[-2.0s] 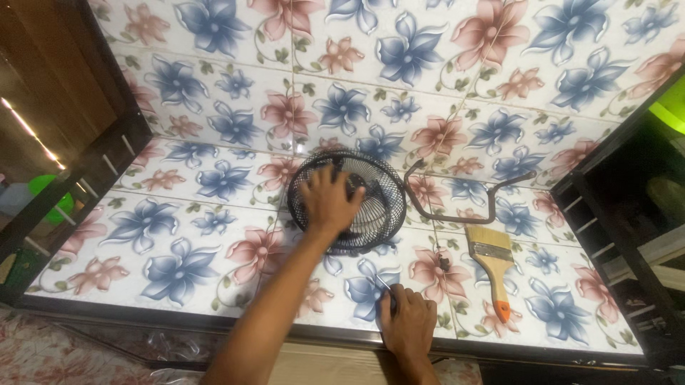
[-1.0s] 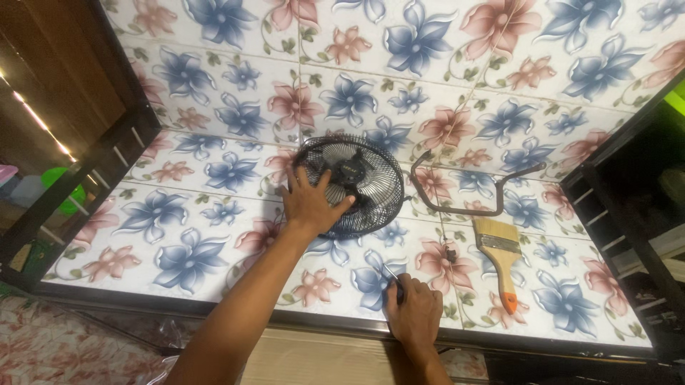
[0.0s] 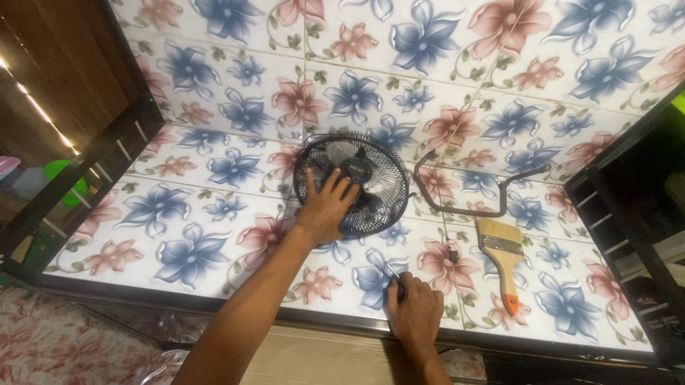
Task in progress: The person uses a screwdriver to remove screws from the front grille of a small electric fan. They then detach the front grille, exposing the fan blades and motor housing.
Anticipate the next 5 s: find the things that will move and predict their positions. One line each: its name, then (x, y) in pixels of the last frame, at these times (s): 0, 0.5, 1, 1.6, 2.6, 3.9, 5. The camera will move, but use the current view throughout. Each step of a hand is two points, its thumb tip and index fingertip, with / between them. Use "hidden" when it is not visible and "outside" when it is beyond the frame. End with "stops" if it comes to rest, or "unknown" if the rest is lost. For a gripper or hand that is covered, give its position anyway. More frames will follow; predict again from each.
black-handled screwdriver: (398, 280) (398, 281) (398, 281) (396, 282) (366, 251) (374, 250) (373, 251)
left hand: (342, 236)/(354, 185) (389, 236)/(376, 194) (366, 210)/(364, 189) (377, 209)/(361, 188) unknown
right hand: (392, 282)/(397, 287) (392, 284)/(397, 287) (393, 284)/(399, 289) (389, 285)/(398, 290) (356, 251)/(368, 255) (368, 247)/(373, 253) (369, 248)/(372, 258)

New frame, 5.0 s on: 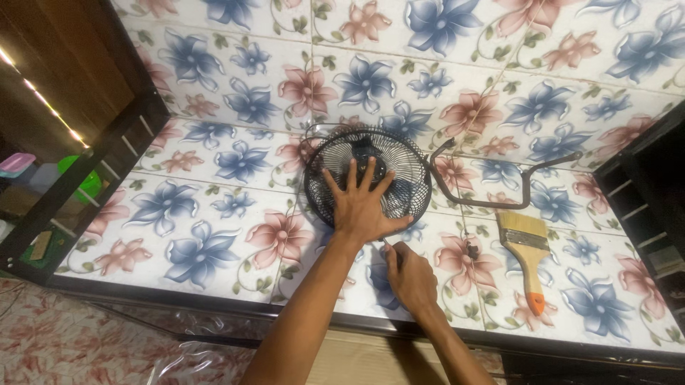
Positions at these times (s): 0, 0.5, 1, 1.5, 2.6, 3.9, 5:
black-handled screwdriver: (393, 249) (398, 248) (389, 250) (388, 253) (387, 257) (417, 239) (407, 238)
left hand: (412, 222)/(390, 173) (413, 222)/(389, 173) (413, 220)/(390, 171) (415, 220)/(390, 172) (415, 220)/(391, 171) (372, 240)/(381, 184) (375, 239)/(384, 183)
right hand: (388, 247)/(391, 256) (386, 245)/(395, 255) (383, 249)/(387, 256) (381, 253)/(384, 260) (381, 260)/(381, 264) (454, 239)/(441, 237) (443, 234)/(428, 233)

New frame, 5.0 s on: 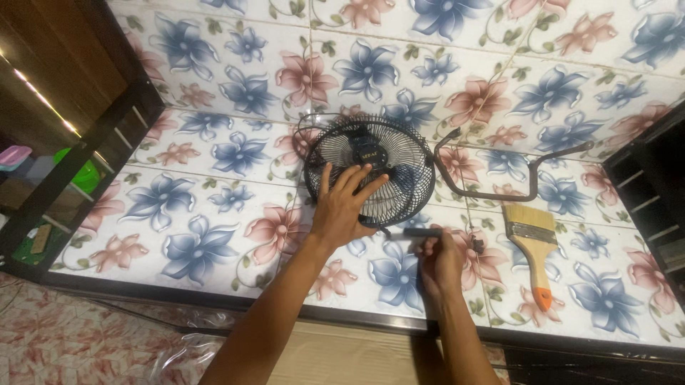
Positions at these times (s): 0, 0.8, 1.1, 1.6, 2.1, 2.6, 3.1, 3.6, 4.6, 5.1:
small black electric fan: (370, 173) (368, 173) (369, 173) (365, 168) (360, 174) (365, 174) (359, 182) (359, 182) (365, 189) (364, 189)
black-handled screwdriver: (411, 232) (403, 235) (399, 234) (421, 255) (416, 241) (422, 239) (418, 239) (415, 243) stops
left hand: (378, 234)/(386, 177) (383, 233)/(385, 176) (383, 232)/(386, 175) (393, 226)/(391, 167) (374, 236)/(373, 176) (311, 193)/(300, 196) (311, 211)/(307, 232) (313, 211)/(302, 207) (345, 224)/(310, 221) (348, 225)/(307, 218)
right hand: (447, 229)/(432, 228) (437, 228)/(419, 230) (437, 228)/(419, 231) (429, 243)/(414, 260) (415, 237)/(409, 257) (417, 235)/(403, 245) (413, 233)/(405, 251) (406, 234)/(402, 249) (399, 240)/(400, 251) (405, 240)/(404, 252)

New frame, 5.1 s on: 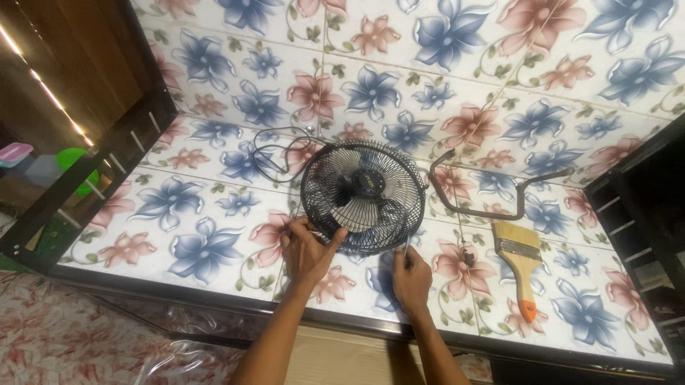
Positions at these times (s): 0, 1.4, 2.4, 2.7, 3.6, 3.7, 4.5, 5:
small black electric fan: (363, 198) (361, 195) (361, 194) (361, 194) (362, 191) (359, 190) (367, 182) (367, 184)
black-handled screwdriver: (407, 256) (385, 270) (384, 256) (383, 256) (407, 285) (405, 288) (420, 267) (420, 266)
left hand: (346, 231)/(307, 222) (345, 230)/(309, 223) (345, 230)/(313, 224) (345, 229)/(313, 224) (341, 223)/(302, 214) (336, 224)/(297, 216) (363, 190)/(360, 200) (358, 178)/(358, 199)
right hand: (398, 248)/(397, 259) (381, 276)/(388, 264) (383, 263)/(390, 252) (382, 264)/(390, 253) (398, 292)/(409, 282) (396, 293)/(407, 282) (414, 268)/(421, 258) (412, 264)/(421, 257)

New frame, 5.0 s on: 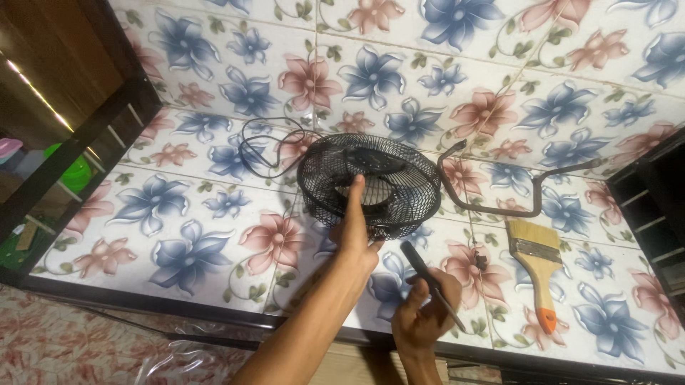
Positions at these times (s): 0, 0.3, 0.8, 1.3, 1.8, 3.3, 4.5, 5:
black-handled screwdriver: (430, 282) (420, 270) (445, 284) (423, 265) (423, 261) (435, 267) (406, 270) (402, 259)
left hand: (360, 180)/(360, 201) (360, 182)/(363, 198) (361, 182)/(362, 204) (362, 182)/(363, 204) (358, 178)/(365, 198) (364, 201)/(364, 210) (359, 212)/(351, 220) (359, 210)/(354, 218)
right hand: (422, 280)/(432, 271) (407, 258)/(411, 254) (436, 284)/(447, 274) (414, 262)/(428, 258) (418, 258)/(426, 252) (424, 264)/(426, 250) (412, 282)/(414, 266) (406, 270)/(410, 251)

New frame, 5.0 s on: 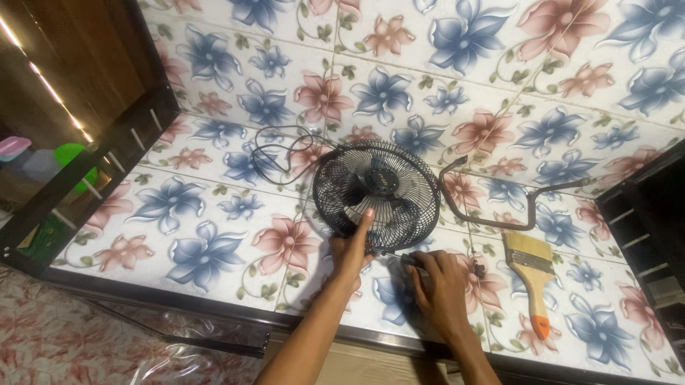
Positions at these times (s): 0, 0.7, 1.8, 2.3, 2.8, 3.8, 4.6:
black-handled screwdriver: (408, 260) (400, 259) (402, 267) (388, 271) (377, 274) (448, 289) (428, 247)
left hand: (370, 214)/(362, 223) (368, 214)/(359, 222) (365, 214)/(365, 223) (366, 215)/(368, 232) (369, 214)/(368, 235) (385, 257)/(315, 215) (377, 264)/(351, 213)
right hand: (412, 270)/(415, 253) (405, 268)/(407, 255) (399, 268)/(403, 277) (389, 274)/(391, 279) (374, 284)/(375, 282) (439, 284)/(440, 288) (415, 240)/(425, 250)

